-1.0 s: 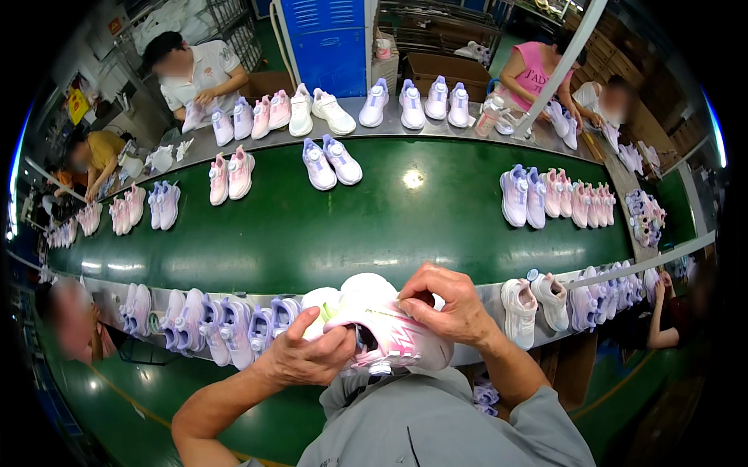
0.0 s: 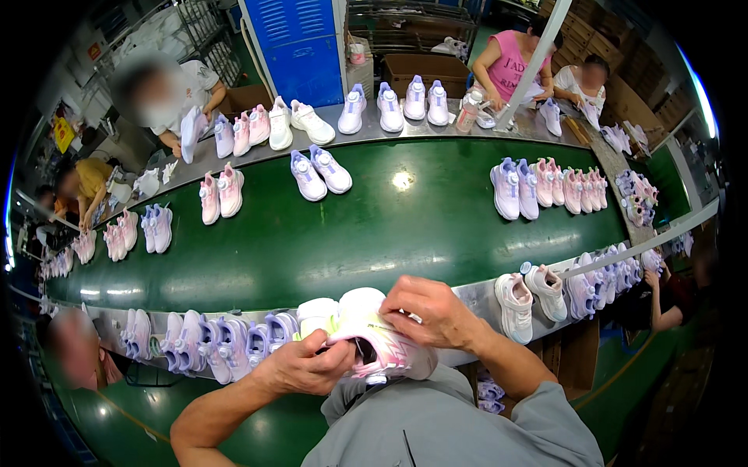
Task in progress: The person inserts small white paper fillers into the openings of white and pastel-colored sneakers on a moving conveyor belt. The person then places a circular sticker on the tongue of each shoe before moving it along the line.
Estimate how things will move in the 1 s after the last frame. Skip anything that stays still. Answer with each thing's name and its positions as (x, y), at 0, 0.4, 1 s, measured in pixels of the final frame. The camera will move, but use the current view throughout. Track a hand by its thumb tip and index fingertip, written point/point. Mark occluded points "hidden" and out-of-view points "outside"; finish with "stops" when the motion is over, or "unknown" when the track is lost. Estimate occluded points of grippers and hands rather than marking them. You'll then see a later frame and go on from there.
left hand: (335, 354)/(344, 348) (345, 352)/(356, 344) (331, 339)/(331, 338)
right hand: (388, 315)/(385, 310) (367, 293)/(369, 291) (415, 319)/(410, 313)

